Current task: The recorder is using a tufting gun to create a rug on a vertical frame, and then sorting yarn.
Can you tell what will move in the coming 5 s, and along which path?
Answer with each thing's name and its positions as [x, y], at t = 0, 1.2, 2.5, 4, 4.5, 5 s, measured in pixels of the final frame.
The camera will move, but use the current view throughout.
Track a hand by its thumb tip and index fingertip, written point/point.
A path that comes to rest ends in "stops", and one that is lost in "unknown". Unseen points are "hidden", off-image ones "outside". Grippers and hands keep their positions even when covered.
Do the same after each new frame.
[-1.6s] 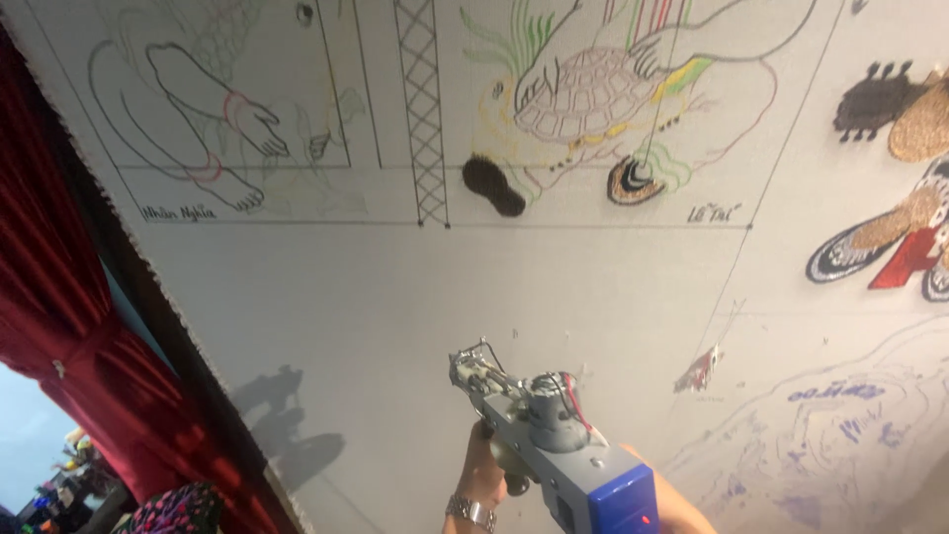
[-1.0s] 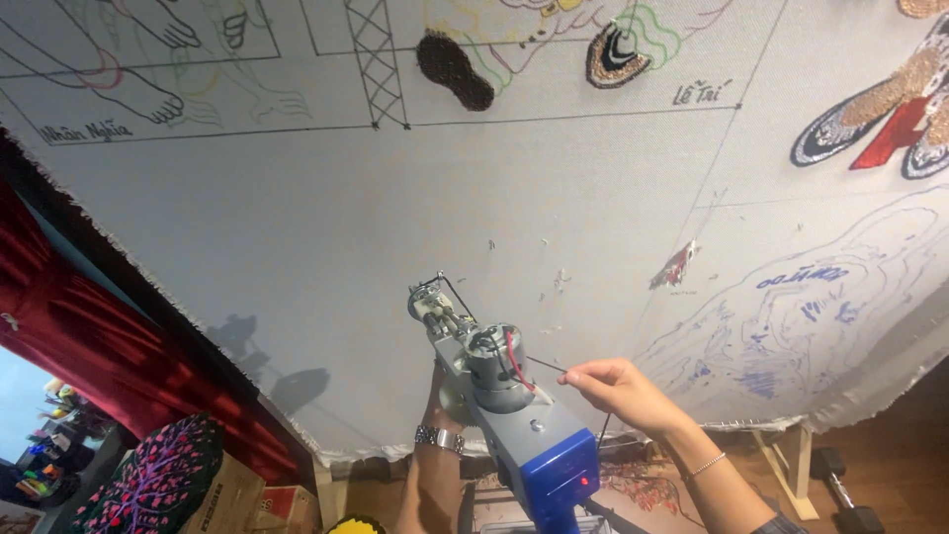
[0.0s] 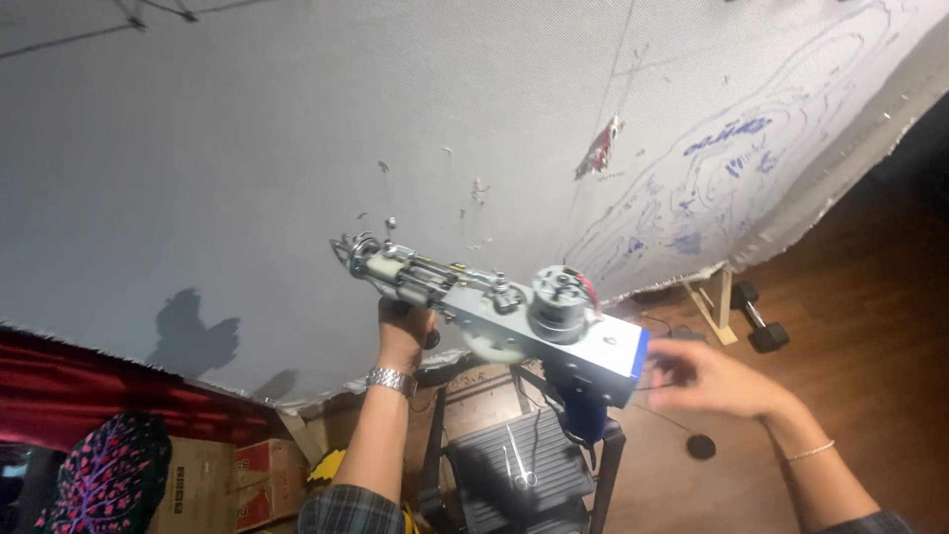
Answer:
grey and blue tufting gun: [519, 326] [555, 415] [543, 383] [554, 490] [545, 485] [546, 484]
left hand: [428, 291]/[429, 307] [484, 363]/[479, 366] [473, 372]/[471, 376] [510, 437]/[499, 425] [505, 442]/[492, 431] [508, 443]/[492, 432]
right hand: [654, 388]/[636, 359] [593, 466]/[596, 440] [581, 433]/[577, 417] unknown

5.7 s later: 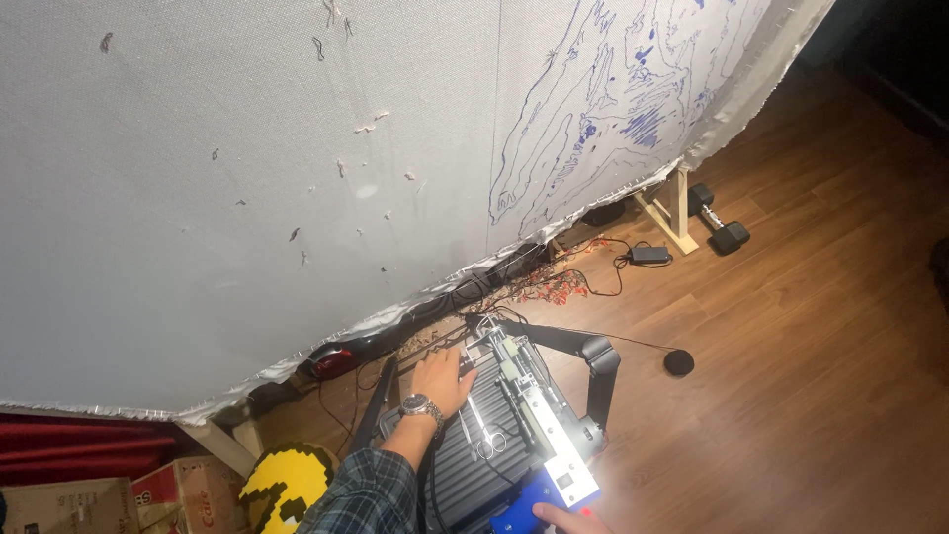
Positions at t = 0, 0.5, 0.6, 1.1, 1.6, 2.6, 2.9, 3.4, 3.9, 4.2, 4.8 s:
grey and blue tufting gun: [543, 423] [541, 421] [543, 422] [542, 416] [552, 410] [550, 398] [553, 401] [526, 401] stops
left hand: [475, 373]/[457, 358] [472, 372]/[461, 349] [472, 372]/[462, 348] [476, 373]/[461, 346] [478, 371]/[463, 342] [507, 361]/[486, 332] [534, 341]/[509, 326] [732, 226]/[718, 219] [740, 324]/[727, 320] [698, 339]/[688, 339] [650, 375]/[644, 375]
right hand: [540, 506]/[542, 490] [543, 517]/[543, 495] [557, 530]/[556, 509] [648, 435]/[634, 426] [594, 271]/[589, 247] [721, 257]/[720, 234] [791, 279]/[785, 260] [801, 272]/[780, 262] [743, 291]/[727, 289] [699, 320]/[691, 318] [674, 332]/[675, 331]

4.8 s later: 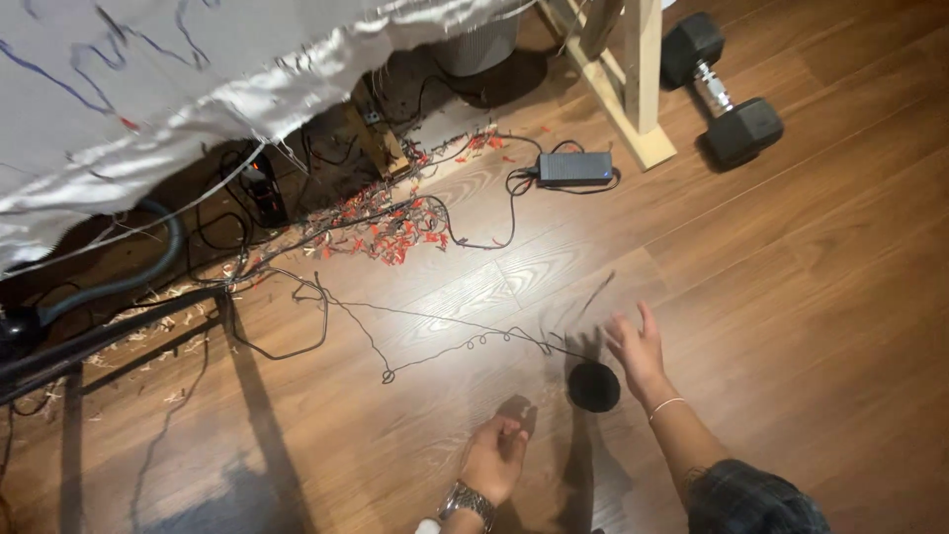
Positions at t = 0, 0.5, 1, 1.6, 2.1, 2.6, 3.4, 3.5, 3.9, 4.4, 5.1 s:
black yarn ball: [593, 387] [570, 406] outside hidden hidden hidden hidden hidden hidden hidden hidden
left hand: [523, 435]/[514, 427] [503, 428]/[494, 421] [513, 513]/[533, 345] unknown
right hand: [607, 326]/[616, 318] [566, 413]/[580, 371] outside/[589, 415] unknown

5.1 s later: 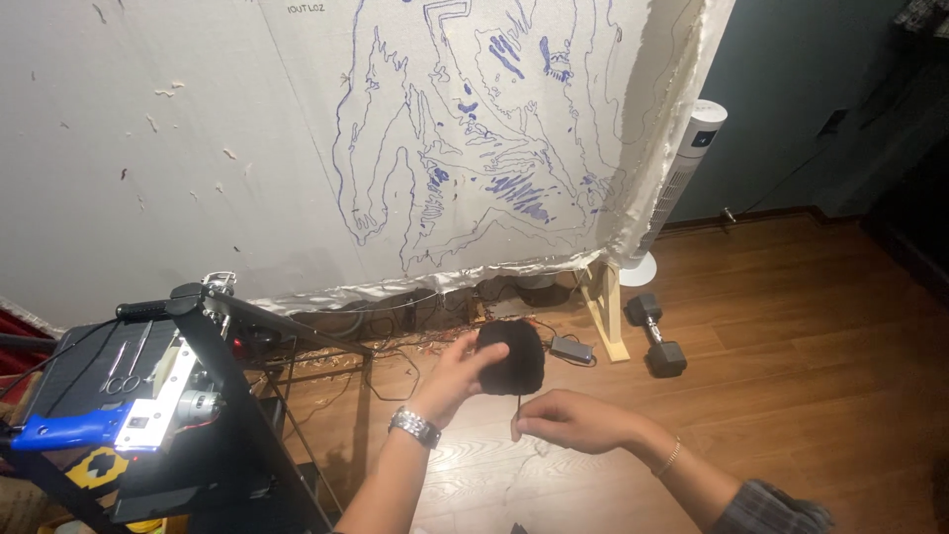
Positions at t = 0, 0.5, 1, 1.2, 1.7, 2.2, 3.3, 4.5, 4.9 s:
black yarn ball: [510, 357] [512, 363] [506, 358] [523, 400] [518, 376] [513, 363] [505, 346] [504, 361] [503, 360]
left hand: [498, 352]/[492, 338] [492, 356]/[496, 350] [491, 353]/[483, 347] [498, 372]/[511, 360] [488, 353]/[512, 357] [488, 348]/[501, 354] [467, 333]/[490, 332] [485, 342]/[496, 337] [496, 347]/[498, 338]
right hand: [527, 422]/[524, 433] [528, 426]/[524, 439] [523, 418]/[524, 431] [541, 388]/[534, 382] [530, 418]/[522, 417] [523, 431]/[519, 439] [532, 368]/[528, 350] stops

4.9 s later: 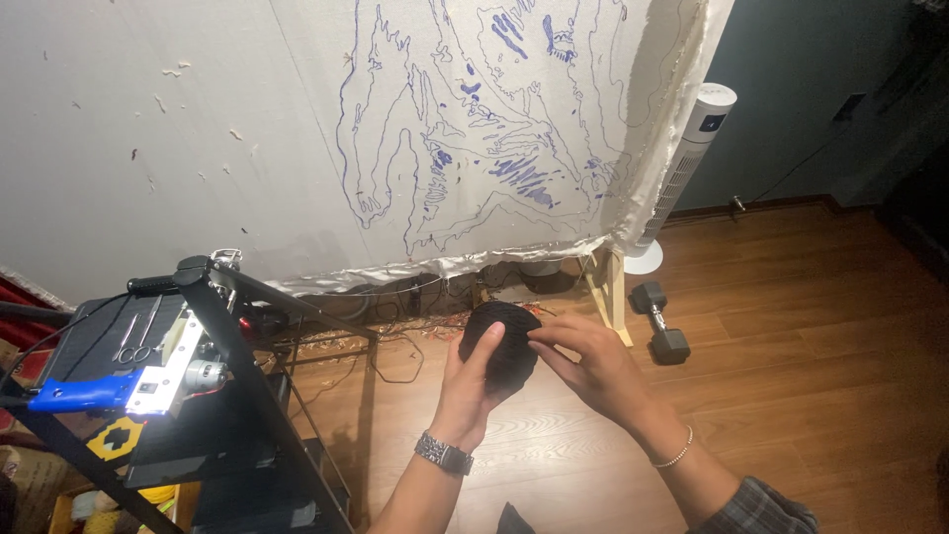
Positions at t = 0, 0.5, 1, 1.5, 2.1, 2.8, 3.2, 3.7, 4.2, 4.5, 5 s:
black yarn ball: [503, 343] [494, 349] [413, 381] [210, 503] outside outside outside outside [54, 448] [114, 479] [121, 484]
large grey-brown yarn ball: hidden hidden hidden [155, 495] [155, 495] [155, 495] [155, 495] [155, 495] [155, 495] [172, 489] [197, 481]
left hand: [495, 329]/[498, 321] [489, 333]/[486, 326] [433, 366]/[413, 359] [276, 456]/[249, 460] outside outside outside outside outside [130, 522]/[130, 526] [183, 525]/[184, 528]
right hand: [534, 351]/[531, 335] [530, 355]/[530, 360] [470, 389]/[474, 390] [315, 461]/[311, 452] outside outside outside outside [119, 437]/[146, 434] [155, 486]/[187, 458] [178, 500]/[169, 472]

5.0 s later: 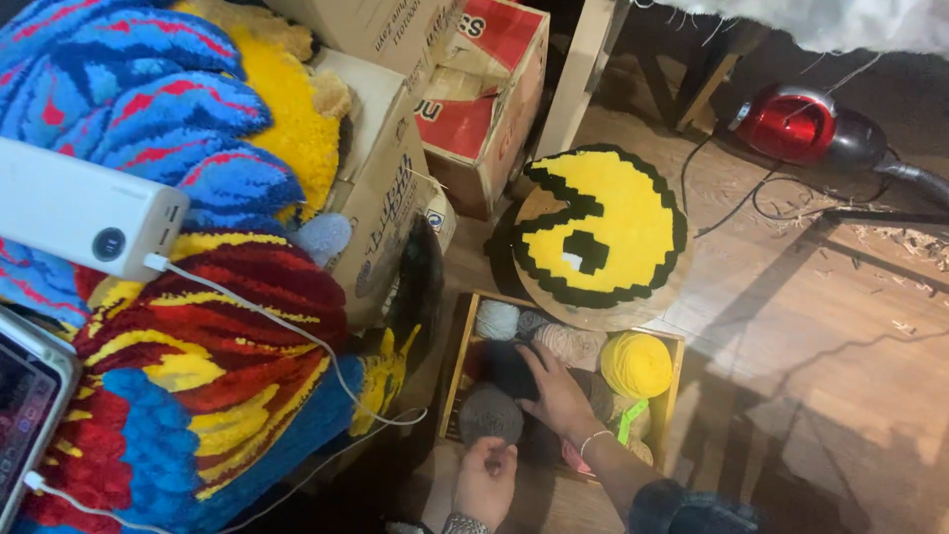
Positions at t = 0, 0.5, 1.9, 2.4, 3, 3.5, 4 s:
large grey-brown yarn ball: [574, 404] [584, 395] [694, 492] [698, 509] [839, 467] [838, 477] [878, 524]
small grey-brown yarn ball: [543, 444] [543, 444] [551, 466] [599, 447] [793, 410] [565, 485] [595, 465]
left hand: [514, 451]/[503, 447] [488, 460]/[477, 436] [529, 486]/[516, 460] [571, 454]/[569, 429] [728, 416]/[714, 381] [555, 483]/[540, 453] [593, 456]/[552, 435]
right hand: [523, 407]/[521, 346] [594, 432]/[614, 381] [712, 524]/[697, 505] outside/[718, 517] [893, 526]/[849, 460] [878, 518]/[836, 493] outside

